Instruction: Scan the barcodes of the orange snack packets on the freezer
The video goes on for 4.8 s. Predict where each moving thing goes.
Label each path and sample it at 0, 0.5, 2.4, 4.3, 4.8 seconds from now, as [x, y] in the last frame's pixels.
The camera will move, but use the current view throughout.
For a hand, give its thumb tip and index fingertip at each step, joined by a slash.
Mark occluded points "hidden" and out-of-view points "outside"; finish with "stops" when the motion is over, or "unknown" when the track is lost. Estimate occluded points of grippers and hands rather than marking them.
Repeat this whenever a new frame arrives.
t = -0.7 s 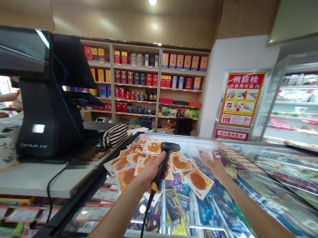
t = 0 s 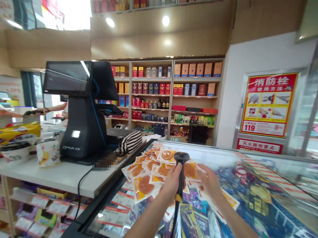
black and yellow barcode scanner: [180, 175] [192, 174] [184, 173] [190, 181] [191, 183]
orange snack packet: [192, 172] [205, 171] hidden [257, 190] [257, 190]
orange snack packet: [222, 200] [222, 200] [222, 200] [227, 174] [236, 175]
left hand: [180, 164]/[182, 173] [191, 166]/[195, 170] [184, 163]/[189, 174] [190, 172]/[197, 183] [191, 173]/[196, 186]

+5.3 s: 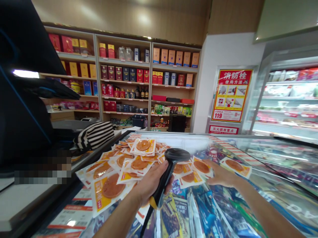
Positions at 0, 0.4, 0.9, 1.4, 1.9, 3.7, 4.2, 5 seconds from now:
black and yellow barcode scanner: [167, 173] [167, 173] [167, 172] [165, 174] [170, 175] [161, 169] [158, 168] [157, 170]
orange snack packet: [202, 167] [201, 158] [213, 155] [200, 159] [213, 158] [233, 163] [243, 165] [243, 165]
orange snack packet: [188, 177] [188, 177] [188, 177] [188, 177] [188, 177] [188, 177] [188, 177] [208, 167]
orange snack packet: [179, 169] [179, 169] [179, 169] [179, 169] [179, 169] [179, 169] [180, 164] [187, 175]
left hand: [167, 162]/[171, 177] [167, 161]/[172, 175] [165, 161]/[169, 175] [164, 161]/[169, 175] [169, 163]/[174, 179] [161, 156]/[167, 168] [160, 156]/[164, 169] [160, 156]/[163, 169]
right hand: [208, 181]/[200, 162] [205, 164]/[204, 157] [219, 163]/[217, 162] [208, 159]/[210, 159] [218, 154]/[218, 153] [231, 164]/[229, 160] [188, 162]/[185, 161] [210, 179]/[205, 160]

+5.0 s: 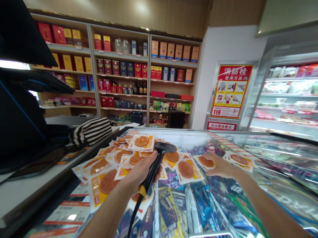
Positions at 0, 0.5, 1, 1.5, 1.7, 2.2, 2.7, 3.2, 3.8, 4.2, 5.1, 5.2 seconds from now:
black and yellow barcode scanner: [156, 165] [158, 163] [154, 166] [160, 172] [160, 171] [158, 170] [151, 165] [150, 167] [145, 173] [158, 173] [162, 167] [158, 167]
orange snack packet: [206, 162] [207, 162] [210, 162] [202, 151] [203, 151] [206, 150] [227, 154] [233, 163] stops
orange snack packet: [186, 170] [186, 170] [186, 170] [186, 170] [186, 170] [186, 170] [186, 170] [186, 170] [188, 166] [205, 153] [214, 150] [229, 147]
left hand: [159, 152]/[162, 165] [157, 149]/[164, 164] [154, 152]/[158, 168] [161, 158]/[164, 175] [162, 158]/[164, 175] [159, 156]/[163, 170] [153, 152]/[155, 165] [153, 153]/[154, 164] [146, 158]/[151, 170] [160, 157]/[162, 175] [163, 154]/[166, 169] [161, 153]/[164, 167]
right hand: [208, 174]/[204, 155] [201, 165]/[202, 155] [210, 163]/[211, 166] [210, 151]/[208, 149] [212, 150]/[210, 149] [214, 150]/[213, 148] [228, 158]/[222, 153] [194, 176]/[188, 159] [192, 165]/[187, 164] [213, 148]/[210, 150] [223, 148]/[219, 147] [234, 148]/[231, 146]

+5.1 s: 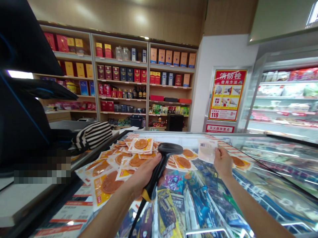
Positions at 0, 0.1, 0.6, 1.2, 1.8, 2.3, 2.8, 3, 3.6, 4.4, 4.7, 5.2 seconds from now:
black and yellow barcode scanner: [160, 167] [156, 167] [153, 165] [150, 166] [154, 169] [157, 170] [154, 169] [155, 169] [155, 170] [153, 169] [156, 171] [158, 173]
orange snack packet: [208, 151] [222, 148] [219, 158] [222, 161] [222, 161] [222, 161] hidden hidden hidden hidden hidden hidden
orange snack packet: [188, 153] [188, 153] [188, 153] [185, 152] [193, 152] [194, 149] [206, 148] [216, 156] [219, 157] [216, 155] stops
orange snack packet: [183, 162] [183, 162] [183, 162] [183, 162] [183, 162] [183, 162] [183, 162] [183, 162] [183, 162] [186, 157] [195, 152] [198, 156]
left hand: [161, 154]/[163, 168] [158, 154]/[161, 166] [154, 154]/[157, 165] [151, 154]/[156, 166] [155, 156]/[158, 171] [156, 158]/[161, 170] [155, 156]/[160, 168] [154, 156]/[159, 169] [155, 157]/[158, 169] [152, 157]/[158, 170] [155, 159]/[159, 173] [157, 160]/[160, 175]
right hand: [217, 149]/[214, 149] [227, 149]/[225, 147] [221, 161]/[218, 160] [197, 156]/[194, 157] [201, 156]/[198, 154] [200, 153]/[199, 151] [212, 153]/[209, 149] [222, 160]/[216, 155] [215, 160]/[216, 154] [190, 161]/[186, 157] [198, 155]/[195, 152] [202, 153]/[200, 154]

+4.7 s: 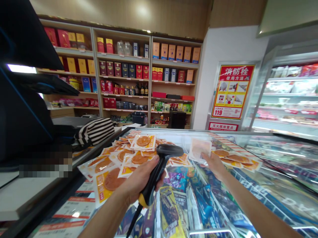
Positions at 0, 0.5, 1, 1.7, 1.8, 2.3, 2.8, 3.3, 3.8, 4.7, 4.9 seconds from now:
black and yellow barcode scanner: [159, 170] [161, 172] [162, 173] [166, 176] [166, 176] [158, 169] [151, 165] [152, 166] [154, 167] [156, 169] [156, 169]
orange snack packet: [200, 151] [203, 155] [210, 146] [204, 149] [204, 149] [215, 152] [220, 154] [230, 159] stops
orange snack packet: hidden hidden hidden hidden hidden hidden [179, 156] [179, 156] [190, 151] [191, 163] [191, 160]
left hand: [158, 157]/[163, 171] [160, 158]/[164, 174] [162, 160]/[166, 176] [166, 164]/[168, 181] [167, 165]/[168, 184] [159, 157]/[161, 173] [153, 153]/[155, 165] [153, 154]/[156, 167] [153, 156]/[156, 169] [156, 158]/[158, 172] [156, 158]/[158, 172]
right hand: [202, 154]/[199, 150] [206, 152]/[204, 152] [211, 150]/[216, 144] [208, 149]/[210, 145] [208, 149]/[209, 145] [218, 154]/[216, 152] [217, 161]/[213, 156] [181, 159]/[177, 150] [199, 154]/[196, 155] [196, 164]/[193, 161] [195, 160]/[194, 155]

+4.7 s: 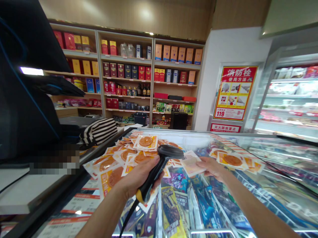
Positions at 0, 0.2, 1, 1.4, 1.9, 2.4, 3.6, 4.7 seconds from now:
black and yellow barcode scanner: [159, 168] [159, 168] [161, 170] [159, 166] [153, 164] [147, 161] [147, 161] [152, 164]
orange snack packet: [192, 163] [193, 160] [199, 152] [199, 151] [217, 154] [214, 155] [221, 159] hidden
orange snack packet: hidden hidden hidden hidden [172, 154] [172, 154] [188, 148] hidden
left hand: [158, 157]/[160, 171] [158, 157]/[161, 171] [160, 157]/[165, 173] [159, 155]/[162, 168] [154, 152]/[157, 164] [149, 149]/[152, 162] [147, 148]/[154, 160] [153, 152]/[157, 165]
right hand: [198, 164]/[194, 162] [197, 160]/[195, 156] [203, 155]/[202, 151] [205, 154]/[205, 152] [224, 159]/[216, 154] [211, 156]/[207, 151] [196, 147]/[192, 149] unknown

